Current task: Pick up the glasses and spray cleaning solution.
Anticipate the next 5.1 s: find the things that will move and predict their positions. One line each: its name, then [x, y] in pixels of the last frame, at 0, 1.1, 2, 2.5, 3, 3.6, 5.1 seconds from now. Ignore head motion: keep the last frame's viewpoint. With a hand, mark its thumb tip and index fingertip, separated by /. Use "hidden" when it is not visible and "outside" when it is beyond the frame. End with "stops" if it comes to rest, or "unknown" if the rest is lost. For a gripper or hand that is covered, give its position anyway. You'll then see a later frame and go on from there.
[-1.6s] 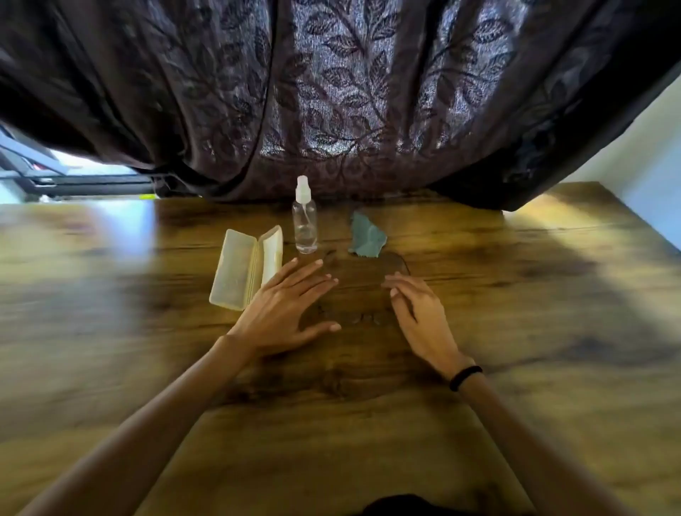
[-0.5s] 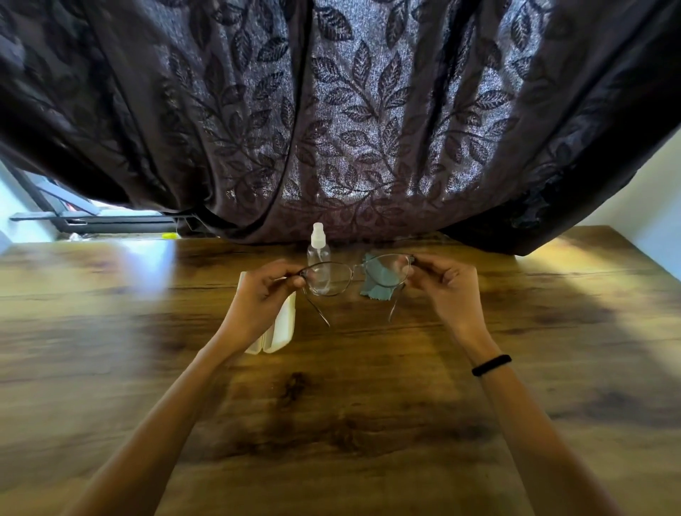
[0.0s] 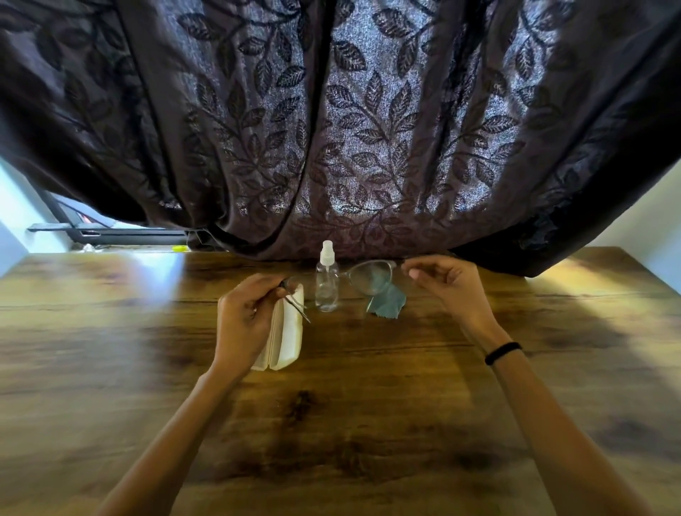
clear-framed eyeglasses: [343, 277] [318, 271] [358, 243] [361, 243] [357, 243] [352, 239] [336, 248]
clear spray bottle with white nozzle: [327, 281] [369, 263] [383, 271] [400, 280] [426, 287] [421, 307] [421, 307]
left hand: [276, 289]/[292, 281] [251, 279]/[271, 271] [291, 255]/[309, 241] [293, 254]/[310, 241] [289, 254]/[304, 239] [284, 255]/[300, 240] [303, 243]/[303, 233]
right hand: [409, 275]/[405, 264] [364, 258]/[373, 241] [363, 265]/[372, 211] [378, 265]/[388, 217] [408, 266]/[447, 222] [422, 262]/[440, 242] [398, 240]/[403, 226]

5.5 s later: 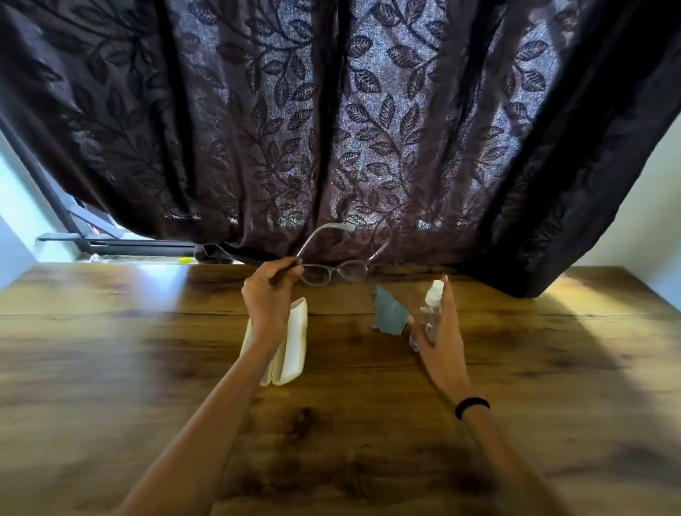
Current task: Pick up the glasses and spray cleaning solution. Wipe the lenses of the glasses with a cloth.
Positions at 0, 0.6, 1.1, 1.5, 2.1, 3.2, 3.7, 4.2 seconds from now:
clear-framed eyeglasses: [335, 269] [344, 264] [345, 262] [345, 262] [345, 263] [338, 265] [341, 264] [342, 250]
clear spray bottle with white nozzle: [429, 317] [372, 299] [394, 301] [413, 302] [446, 325] [448, 319] stops
small teal cleaning cloth: [389, 312] [389, 312] [389, 312] [389, 312] [389, 312] [376, 309] [364, 291] [339, 270]
left hand: [300, 269]/[295, 253] [308, 265]/[304, 250] [310, 261]/[303, 250] [308, 262]/[303, 250] [307, 261]/[301, 250] [298, 265]/[291, 252] [302, 264]/[295, 252] [311, 268]/[309, 252]
right hand: [406, 315]/[445, 272] [354, 303]/[358, 241] [372, 296]/[385, 238] [393, 294]/[427, 244] [418, 317]/[446, 305] [381, 301]/[381, 307] [376, 273]/[376, 281] [342, 259]/[343, 258]

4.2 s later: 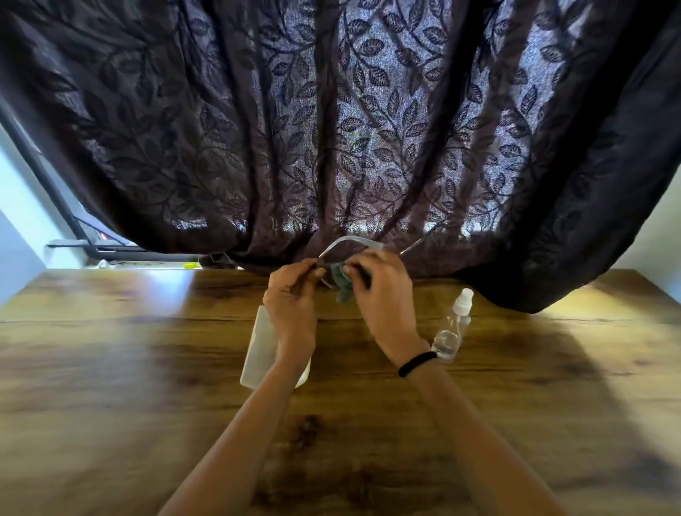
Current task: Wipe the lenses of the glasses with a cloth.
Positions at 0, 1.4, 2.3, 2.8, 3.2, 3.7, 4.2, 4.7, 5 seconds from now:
small teal cleaning cloth: [344, 279] [336, 266] [326, 266] [335, 280] [374, 269] [369, 267] [368, 262] [377, 272] [366, 266]
left hand: [315, 274]/[314, 258] [308, 263]/[307, 248] [307, 258]/[307, 240] [308, 258]/[306, 245] [302, 259]/[298, 244] [308, 255]/[301, 237] [308, 252]/[300, 234] [297, 247]/[288, 228] [303, 247]/[295, 229]
right hand: [347, 265]/[348, 263] [326, 290]/[321, 255] [335, 282]/[323, 258] [341, 285]/[333, 264] [376, 264]/[377, 245] [373, 276]/[361, 254] [379, 275]/[362, 252] [390, 282]/[375, 256] [376, 287]/[360, 259]

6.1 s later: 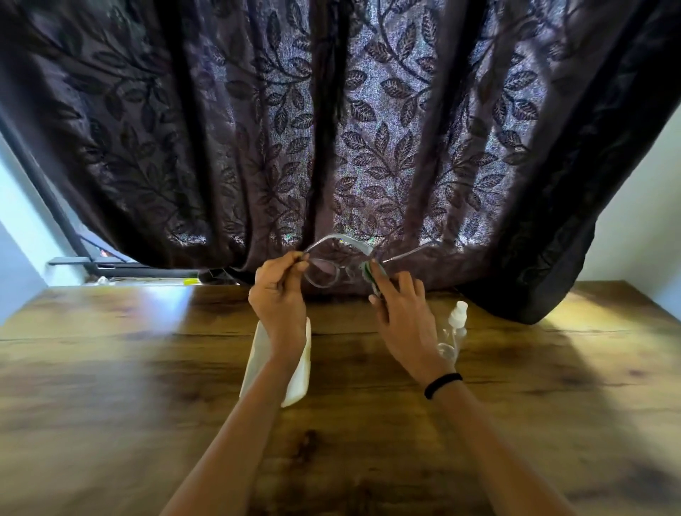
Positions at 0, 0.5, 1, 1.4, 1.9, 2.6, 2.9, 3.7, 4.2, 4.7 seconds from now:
clear-framed eyeglasses: [344, 267] [338, 271] [342, 277] [352, 283] [379, 293] [376, 303] [366, 305] [370, 260] [359, 261] [365, 259]
small teal cleaning cloth: [370, 275] [381, 322] [384, 364] [384, 364] [384, 364] [384, 364] [384, 364] [403, 290] [380, 277] [354, 276]
left hand: [303, 261]/[299, 246] [293, 264]/[289, 250] [295, 267]/[289, 253] [296, 278]/[263, 266] [372, 284]/[383, 259] [362, 282]/[368, 268] [332, 269]/[342, 259] [320, 266]/[331, 263] [330, 271]/[331, 265] [345, 276]/[341, 278]
right hand: [374, 292]/[375, 256] [388, 317]/[374, 305] [396, 279]/[392, 267] [394, 262]/[394, 259] [389, 284]/[379, 276] [388, 267]/[382, 260] [392, 317]/[389, 310] [407, 273]/[408, 276] [390, 256]/[388, 250] [354, 274]/[351, 258]

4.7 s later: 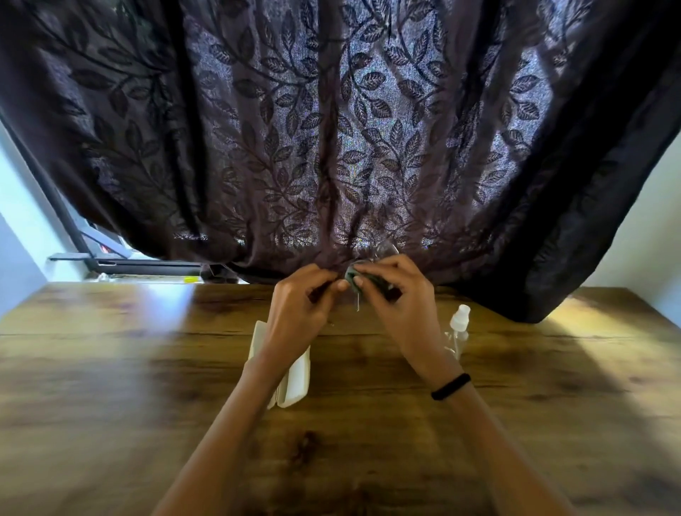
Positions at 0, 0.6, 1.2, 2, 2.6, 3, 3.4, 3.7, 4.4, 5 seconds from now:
clear-framed eyeglasses: [368, 261] [367, 257] [368, 255] [367, 257] [375, 281] [361, 282] [367, 278] [367, 279] [367, 277] [355, 276]
small teal cleaning cloth: [359, 278] [360, 275] [373, 294] [369, 276] [405, 274] [368, 276] [392, 278] [381, 271] [387, 275] [370, 281]
left hand: [348, 277]/[344, 279] [347, 278]/[347, 276] [342, 269]/[340, 269] [343, 268]/[344, 269] [337, 297]/[350, 292] [335, 296]/[346, 291] [339, 297]/[349, 294] [340, 297]/[349, 293] [338, 290]/[346, 288] [334, 284]/[341, 279]
right hand: [358, 276]/[355, 260] [362, 271]/[359, 256] [372, 278]/[368, 264] [369, 267]/[364, 253] [405, 252]/[401, 244] [370, 270]/[365, 262] [383, 262]/[378, 254] [376, 263]/[373, 256] [382, 261]/[379, 258] [372, 270]/[369, 267]

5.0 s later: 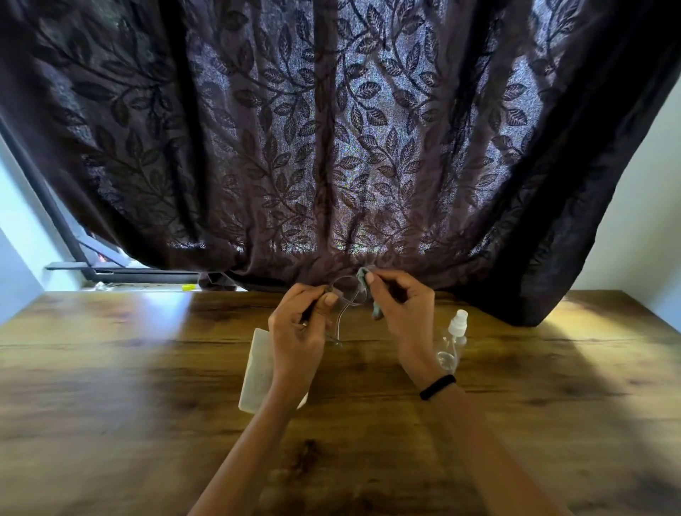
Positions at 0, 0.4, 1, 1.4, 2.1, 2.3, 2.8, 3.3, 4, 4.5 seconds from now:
clear-framed eyeglasses: [353, 283] [356, 277] [349, 266] [361, 278] [354, 266] [348, 258] [355, 271] [348, 261] [335, 241] [357, 262]
small teal cleaning cloth: [368, 287] [352, 299] [377, 354] [399, 290] [389, 304] [379, 335] [392, 309] [388, 307] [405, 317] [333, 312]
left hand: [333, 291]/[339, 286] [327, 289]/[334, 286] [316, 285]/[325, 282] [314, 293]/[327, 293] [305, 284]/[323, 288] [300, 278]/[318, 280] [307, 287]/[325, 292] [304, 283]/[320, 287] [299, 275]/[319, 279] [320, 285]/[334, 284]
right hand: [370, 277]/[367, 273] [350, 287]/[349, 282] [369, 331]/[366, 335] [407, 281]/[402, 276] [388, 299]/[401, 293] [380, 324]/[391, 322] [391, 299]/[402, 294] [387, 298]/[399, 294] [403, 305]/[414, 303] [339, 308]/[341, 301]

